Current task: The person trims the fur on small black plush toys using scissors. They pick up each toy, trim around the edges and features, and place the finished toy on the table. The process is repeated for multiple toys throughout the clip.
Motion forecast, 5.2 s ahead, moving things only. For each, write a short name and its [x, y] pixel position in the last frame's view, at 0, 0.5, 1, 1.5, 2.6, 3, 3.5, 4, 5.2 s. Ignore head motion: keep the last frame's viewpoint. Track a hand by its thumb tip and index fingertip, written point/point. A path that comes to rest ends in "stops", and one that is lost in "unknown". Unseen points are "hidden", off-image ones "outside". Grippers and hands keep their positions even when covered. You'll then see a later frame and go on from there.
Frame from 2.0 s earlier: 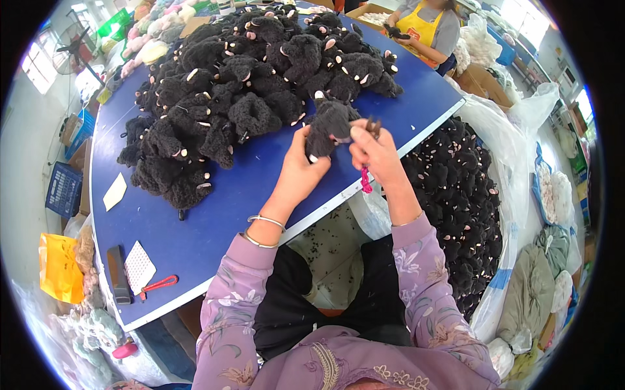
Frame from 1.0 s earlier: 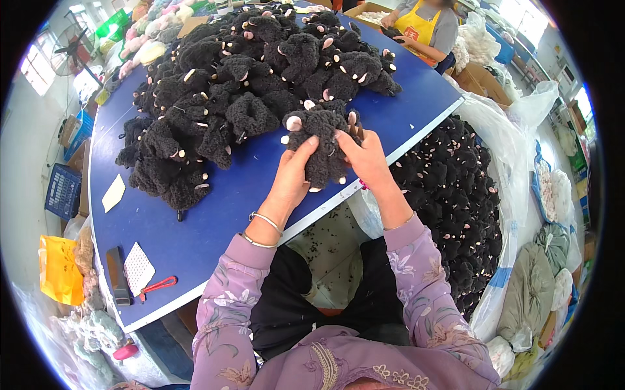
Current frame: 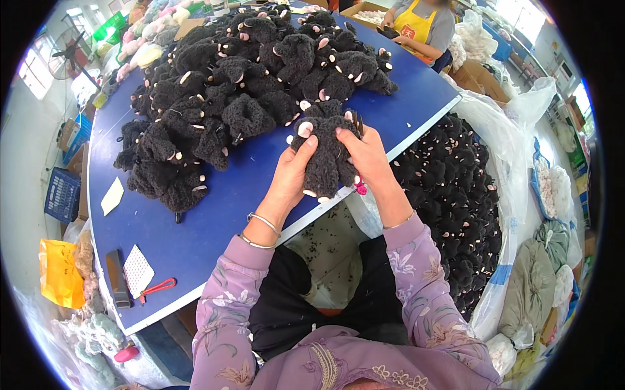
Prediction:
small thread scissors with pink cord: [357, 126] [358, 129] [436, 115] [350, 123] [350, 130] [340, 136] [360, 123] [384, 120] [374, 119]
black plush lamb: [325, 154] [326, 149] [472, 72] hidden hidden hidden hidden hidden hidden
black plush lamb: [326, 108] [326, 108] [326, 108] [313, 127] [309, 139] [305, 149] [311, 146] [341, 137] [356, 165]
left hand: [314, 141]/[322, 133] [320, 157]/[320, 132] [297, 133]/[305, 127] [300, 135]/[293, 129] [307, 142]/[304, 134] [295, 134]/[300, 135] [263, 127]/[287, 140] [316, 140]/[312, 129] [342, 177]/[343, 155]
right hand: [339, 132]/[331, 131] [337, 134]/[330, 135] [461, 93]/[438, 85] [336, 128]/[338, 128] [326, 140]/[334, 127] [322, 143]/[327, 125] [342, 124]/[339, 129] [370, 116]/[366, 121] [352, 122]/[355, 131]

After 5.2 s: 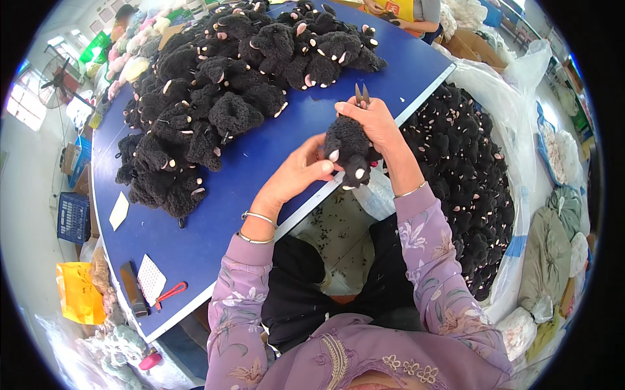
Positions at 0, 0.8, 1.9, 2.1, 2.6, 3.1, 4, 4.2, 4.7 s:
small thread scissors with pink cord: [362, 98] [343, 111] [356, 108] [338, 124] [337, 142] [348, 130] [363, 216] [404, 204] [433, 186]
black plush lamb: [349, 148] [307, 131] [289, 122] [289, 118] [278, 131] [302, 129] [331, 256] [368, 229] [389, 193]
left hand: [334, 163]/[335, 139] [300, 126]/[304, 116] [264, 122]/[269, 119] [264, 119]/[270, 116] [249, 119]/[255, 113] [254, 116]/[280, 112] [246, 120]/[277, 118] [267, 128]/[284, 132] [299, 145]/[296, 132]
right hand: [340, 105]/[344, 113] [321, 119]/[321, 114] [340, 110]/[338, 115] [318, 130]/[325, 129] [318, 157]/[329, 150] [328, 143]/[332, 136] [352, 235]/[347, 230] [391, 223]/[384, 218] [420, 194]/[412, 183]

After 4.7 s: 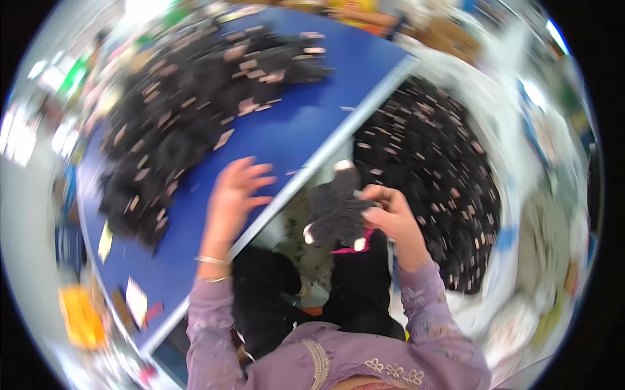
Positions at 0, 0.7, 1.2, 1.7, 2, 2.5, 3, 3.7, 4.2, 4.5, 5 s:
small thread scissors with pink cord: [381, 203] [273, 235] [278, 243] [279, 165] [269, 181] [258, 181] [250, 188] [257, 180] [269, 170] [266, 180] [269, 169]
black plush lamb: [338, 212] [94, 316] [107, 275] [104, 281] stops
black plush lamb: [125, 197] [125, 197] [125, 197] [125, 197] [169, 198] [200, 174] [185, 201] [181, 222] [201, 192] [191, 204] [174, 202]
black plush lamb: [149, 219] [149, 219] [149, 219] [149, 219] [193, 212] [223, 196] [182, 239] stops
black plush lamb: [157, 187] [157, 187] [157, 187] [157, 187] [157, 187] [231, 139] [183, 174] stops
pile of black plush lambs: [190, 97] [190, 97] [190, 97] [190, 97] [202, 98] [210, 92] [185, 110] stops
left hand: [236, 177]/[238, 161] [89, 322]/[86, 314] [97, 276]/[88, 277] [105, 191]/[112, 186] [146, 157]/[141, 160] [179, 135]/[162, 142] [201, 191]/[182, 174] [189, 197]/[197, 177] [197, 177]/[216, 162] [206, 180]/[209, 167] [188, 178]/[196, 165]
right hand: [365, 213]/[358, 202] [263, 246]/[263, 245] [267, 253]/[268, 252] [263, 169]/[264, 174] [252, 188]/[253, 173] [238, 196]/[244, 163] [242, 199]/[240, 173] [243, 180]/[240, 180] [246, 172]/[252, 163] [244, 182]/[246, 177] [255, 173]/[251, 172]

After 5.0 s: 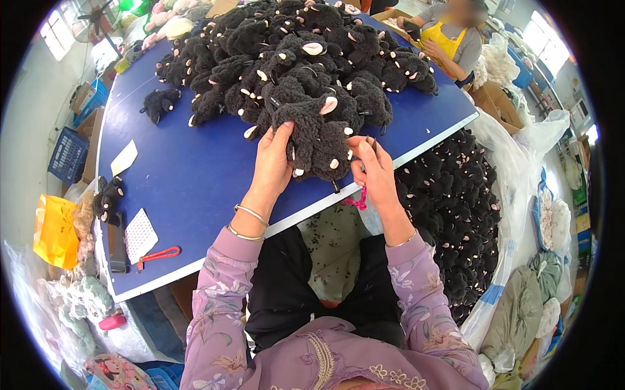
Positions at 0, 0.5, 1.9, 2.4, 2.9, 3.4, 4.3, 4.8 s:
small thread scissors with pink cord: [371, 148] [369, 154] [390, 140] [380, 139] [377, 116] [362, 120] [329, 153] [338, 150]
black plush lamb: [305, 132] [322, 149] [342, 141] [350, 155] [356, 156] [350, 162] [321, 142] [321, 143]
left hand: [288, 122]/[298, 115] [307, 129]/[316, 126] [315, 135]/[316, 140] [331, 141]/[328, 139] [345, 192]/[347, 201] [354, 195]/[354, 199] [313, 136]/[321, 135] [311, 132]/[320, 140]
right hand: [359, 146]/[350, 145] [343, 154]/[344, 146] [373, 134]/[367, 146] [354, 144]/[351, 138] [359, 118]/[352, 118] [341, 122]/[338, 127] [326, 161]/[331, 159] [333, 158]/[343, 154]

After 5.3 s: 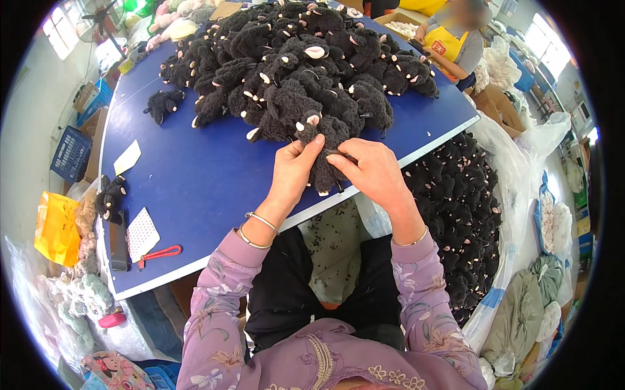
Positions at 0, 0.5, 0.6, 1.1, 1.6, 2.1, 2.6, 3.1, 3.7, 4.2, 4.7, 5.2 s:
small thread scissors with pink cord: [339, 154] [365, 129] [372, 132] [380, 130] [372, 142] [354, 133] [359, 130] [395, 118] [356, 151] [373, 131] [385, 128] [395, 124]
black plush lamb: [327, 146] [332, 147] [335, 151] [343, 146] [310, 122] [319, 125] [323, 125] [361, 112] hidden hidden hidden hidden
black plush lamb: hidden hidden hidden hidden [338, 166] [338, 166] [338, 166] [338, 166] [332, 157] [349, 146] [349, 142] [357, 132]
left hand: [318, 137]/[325, 148] [327, 144]/[333, 142] [343, 167]/[345, 151] [343, 173]/[341, 175] [326, 148]/[329, 144] [312, 136]/[318, 131] [312, 138]/[316, 135] [297, 129]/[317, 132] [284, 124]/[299, 129] [327, 148]/[329, 144] [326, 147]/[327, 145] [328, 153]/[324, 151]
right hand: [335, 160]/[346, 157] [356, 131]/[349, 127] [354, 138]/[349, 133] [384, 116]/[369, 120] [374, 126]/[356, 134] [335, 140]/[335, 129] [335, 134]/[336, 126] [380, 117]/[377, 114] [345, 157]/[345, 145] [367, 128]/[353, 126] [368, 130]/[367, 131] [381, 125]/[376, 126]

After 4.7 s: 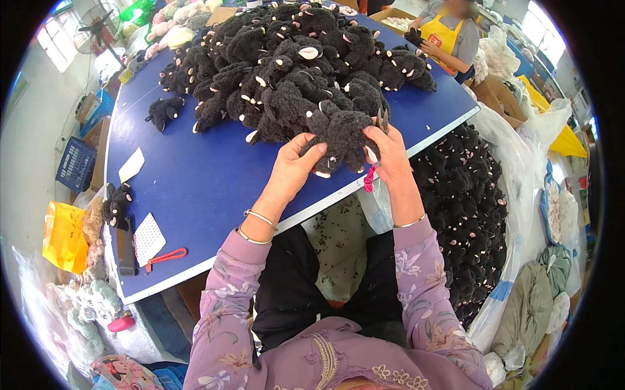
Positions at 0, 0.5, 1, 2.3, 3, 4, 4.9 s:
small thread scissors with pink cord: [382, 124] [392, 119] [391, 121] [361, 126] [399, 114] [378, 121] [393, 119]
black plush lamb: [343, 138] [350, 128] [337, 129] [505, 110] hidden hidden hidden
black plush lamb: hidden hidden hidden [339, 116] [338, 142] [343, 137] [364, 141]
left hand: [324, 145]/[325, 144] [326, 151]/[321, 149] [329, 151]/[324, 134] [309, 137]/[320, 142] [330, 158]/[333, 143] [318, 142]/[317, 140] [341, 172]/[336, 150]
right hand: [365, 126]/[364, 128] [378, 121]/[373, 122] [380, 119]/[371, 127] [348, 132]/[360, 124] [384, 109]/[371, 113] [364, 125]/[360, 127] [375, 120]/[367, 121]

